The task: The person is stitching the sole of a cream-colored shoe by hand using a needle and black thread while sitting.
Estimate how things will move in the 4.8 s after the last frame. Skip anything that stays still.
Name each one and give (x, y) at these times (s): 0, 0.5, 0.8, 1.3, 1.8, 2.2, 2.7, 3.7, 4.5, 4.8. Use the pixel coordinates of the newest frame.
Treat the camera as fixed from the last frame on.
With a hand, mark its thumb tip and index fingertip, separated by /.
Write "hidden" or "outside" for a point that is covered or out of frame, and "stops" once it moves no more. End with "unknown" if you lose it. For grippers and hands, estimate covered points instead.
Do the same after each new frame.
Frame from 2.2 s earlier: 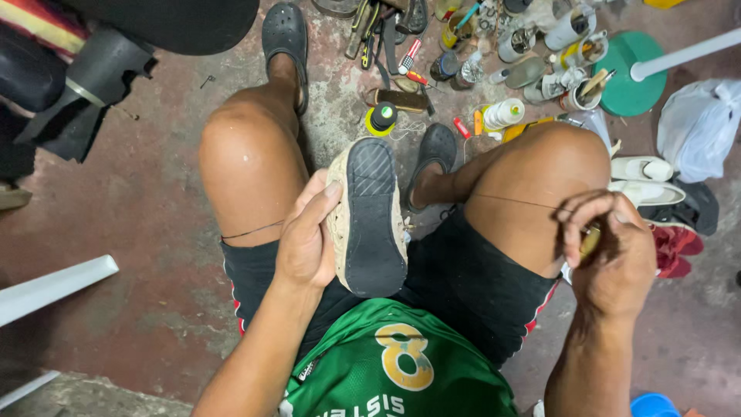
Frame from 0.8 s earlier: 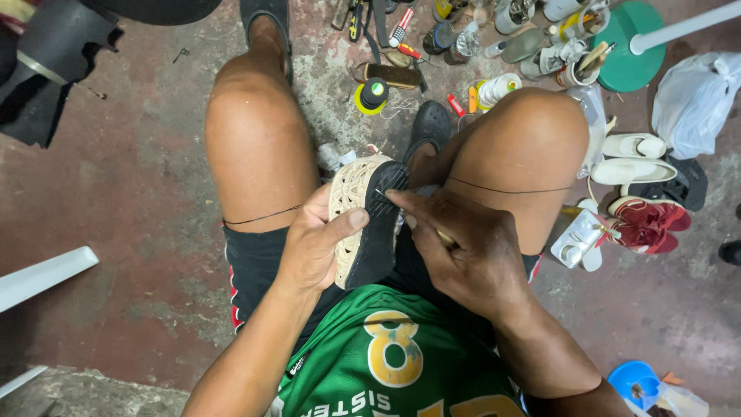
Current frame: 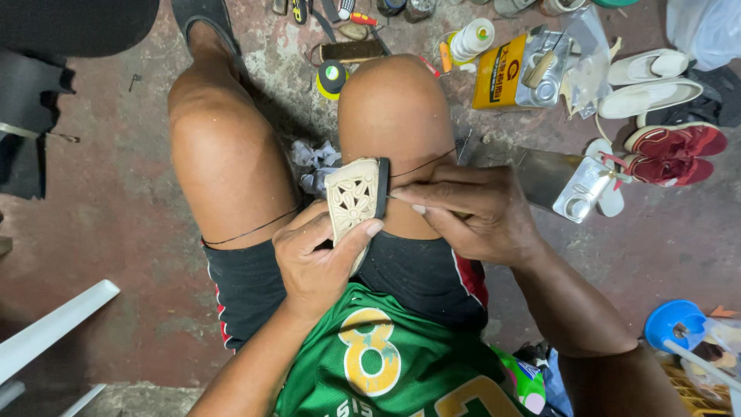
cream cut-out shoe with black sole: (357, 206) (362, 201) (364, 204) (364, 205) (366, 203) (360, 203) (357, 191) (385, 231) (393, 221) (365, 222)
wooden-handled stitching awl: (434, 205) (435, 201) (438, 207) (409, 202) (399, 202) (392, 197) (410, 182) (476, 197) (475, 210) (439, 225)
black thread: (423, 163) (423, 163) (423, 163) (423, 163) (423, 163) (423, 163) (423, 163) (145, 285) (365, 222) (424, 173)
left hand: (375, 224)/(364, 206) (380, 226)/(366, 204) (382, 234)/(371, 215) (376, 232)/(369, 221) (377, 235)/(369, 221) (373, 229)/(365, 216) (370, 220)/(363, 208) (273, 267)/(242, 232) (350, 230)/(362, 216) (349, 228)/(360, 210)
right hand: (423, 203)/(402, 190) (426, 200)/(404, 186) (430, 206)/(406, 197) (428, 206)/(405, 193) (435, 207)/(404, 195) (427, 194)/(400, 191) (398, 194)/(397, 186) (455, 191)/(459, 191) (446, 205)/(449, 204) (429, 218)/(405, 211)

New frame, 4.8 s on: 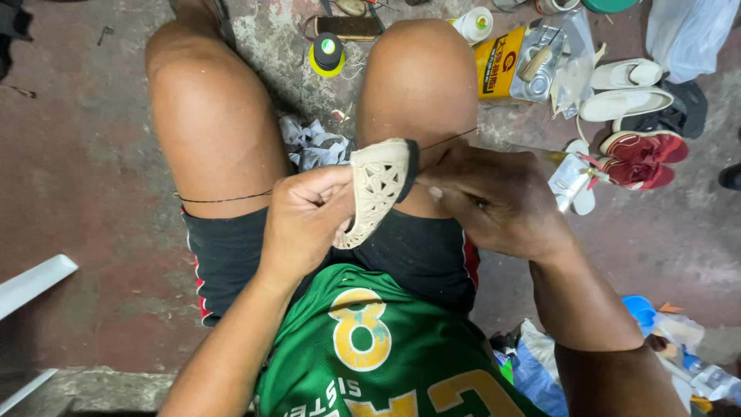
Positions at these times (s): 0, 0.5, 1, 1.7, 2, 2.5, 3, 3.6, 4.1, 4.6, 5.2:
cream cut-out shoe with black sole: (377, 189) (359, 194) (356, 191) (356, 188) (362, 179) (359, 170) (348, 144) (322, 187) stops
wooden-handled stitching awl: (457, 193) (421, 184) (411, 182) (400, 174) (428, 166) (483, 142) hidden hidden (357, 190) (360, 192) hidden
black thread: (442, 141) (430, 139) (424, 138) (400, 149) (413, 165) (426, 152) (398, 167) (395, 138) (283, 171) (270, 175) (374, 205)
left hand: (360, 193)/(372, 176) (345, 191)/(359, 183) (344, 195)/(350, 184) (342, 195)/(345, 189) (336, 198)/(350, 165) (392, 194)/(345, 149) (394, 210)/(371, 172) (317, 169)/(304, 139) (239, 163)/(229, 124) (222, 162)/(211, 130) (357, 220)/(351, 152)
right hand: (446, 186)/(425, 176) (422, 186)/(402, 173) (407, 185)/(400, 173) (392, 196)/(416, 175) (412, 187)/(455, 167) (475, 135)/(505, 134) (426, 185)/(472, 187) (405, 259)/(382, 215) (347, 193)/(353, 178) (334, 183)/(328, 156) (404, 210)/(399, 207)

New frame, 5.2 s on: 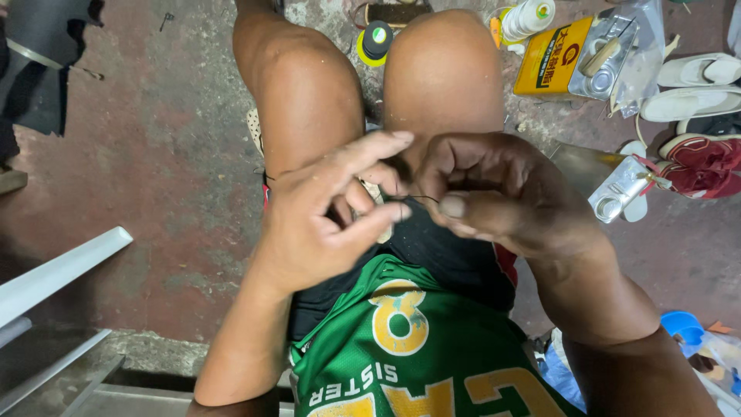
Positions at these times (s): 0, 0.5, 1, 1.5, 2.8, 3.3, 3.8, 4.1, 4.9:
cream cut-out shoe with black sole: (370, 197) (370, 197) (370, 197) (365, 170) (377, 178) (370, 165) (373, 153) (371, 159) (384, 141)
wooden-handled stitching awl: hidden hidden hidden (437, 168) (436, 168) (430, 154) (426, 150) (459, 160) (422, 129)
black thread: (417, 197) (446, 140) (439, 159) (419, 160) (336, 179) (292, 186) (415, 123) (419, 137) (369, 90)
left hand: (394, 211)/(395, 142) (437, 235)/(410, 112) (444, 217)/(401, 95) (337, 177)/(320, 156) (325, 187)/(327, 176) (210, 194)/(195, 231) (334, 172)/(323, 145) (333, 156)/(328, 161) (301, 154)/(310, 161)
right hand: (447, 204)/(441, 200) (633, 72)/(648, 49) (482, 192)/(474, 153) (409, 210)/(400, 113) (393, 189)/(390, 124) (380, 172)/(375, 120) (383, 166)/(400, 66) (433, 201)/(436, 77) (383, 161)/(399, 77)

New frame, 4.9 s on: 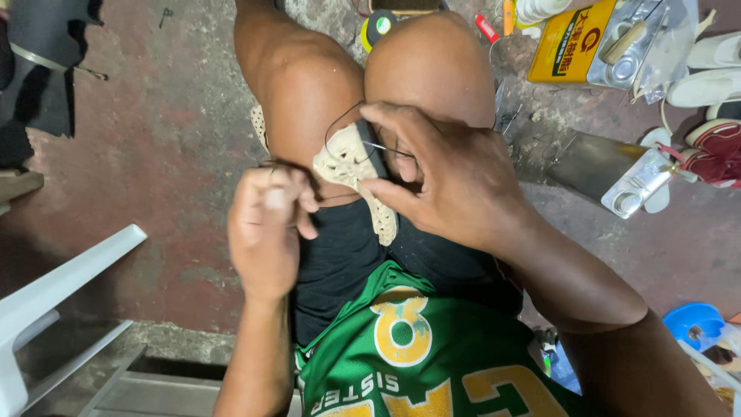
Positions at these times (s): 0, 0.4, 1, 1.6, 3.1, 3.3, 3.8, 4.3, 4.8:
cream cut-out shoe with black sole: (357, 174) (353, 181) (368, 196) (363, 190) (362, 197) (364, 213) (372, 233) (370, 249) (368, 237)
wooden-handled stitching awl: (399, 153) hidden hidden (473, 175) (599, 149) (639, 161) (436, 239) (431, 240) (441, 246)
black thread: (342, 119) (408, 136) (475, 116) (431, 141) (503, 127) stops
left hand: (279, 185)/(290, 190) (325, 179)/(307, 174) (352, 181)/(299, 209) (339, 188)/(300, 214) (306, 199)/(323, 166) (300, 200)/(322, 163) (329, 208)/(349, 184) (324, 196)/(359, 178) (334, 207)/(352, 191)
right hand: (364, 185)/(371, 103) (441, 131)/(453, 135) (439, 157)/(447, 181) (460, 117)/(462, 141) (668, 109)/(632, 96) (687, 129)/(652, 131) (404, 224)/(380, 202) (399, 225)/(374, 201) (414, 231)/(387, 206)

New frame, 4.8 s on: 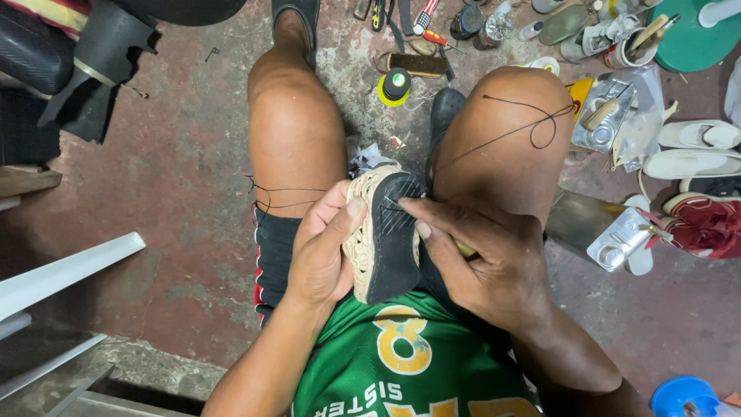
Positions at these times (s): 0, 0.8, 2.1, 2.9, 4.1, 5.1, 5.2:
cream cut-out shoe with black sole: (384, 232) (404, 213) (423, 206) (430, 204) (430, 205) (429, 227) (433, 230)
wooden-handled stitching awl: (454, 240) (491, 234) (458, 203) (466, 202) (464, 200) (538, 214) (540, 215)
black thread: (515, 131) (515, 131) (515, 131) (515, 131) (515, 131) (515, 131) (469, 130)
left hand: (356, 203)/(374, 191) (420, 226)/(415, 208) (438, 229)/(428, 199) (439, 228)/(430, 203) (441, 227)/(431, 201) (383, 248)/(370, 208) (391, 249)/(379, 224)
right hand: (429, 227)/(410, 198) (468, 226)/(449, 205) (474, 218)/(462, 208) (483, 230)/(467, 213) (471, 212)/(472, 206) (504, 212)/(508, 212) (507, 212)/(511, 214)

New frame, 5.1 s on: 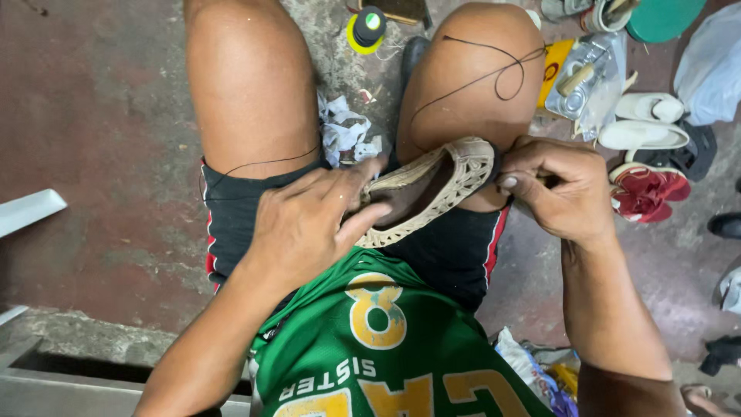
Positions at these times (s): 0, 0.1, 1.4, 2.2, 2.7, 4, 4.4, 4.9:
cream cut-out shoe with black sole: (426, 191) (430, 195) (412, 184) (407, 178) (402, 181) (411, 168) (420, 163) (406, 110)
wooden-handled stitching awl: (538, 180) (540, 181) (478, 172) (490, 186) (465, 174) (547, 159) hidden hidden
black thread: (486, 76) (494, 78) (484, 68) (477, 66) (463, 61) (486, 170) (475, 171) (481, 159)
left hand: (378, 214)/(365, 168) (386, 215)/(374, 187) (399, 182)/(416, 165) (410, 175)/(422, 157) (386, 174)/(397, 163) (445, 195)/(392, 137) (440, 208)/(394, 139) (445, 177)/(449, 153)
right hand: (502, 177)/(506, 178) (506, 177)/(510, 179) (495, 192)/(488, 177) (455, 187)/(461, 181) (478, 182)/(481, 171) (524, 167)/(562, 183) (491, 199)/(518, 198) (477, 189)/(510, 183)

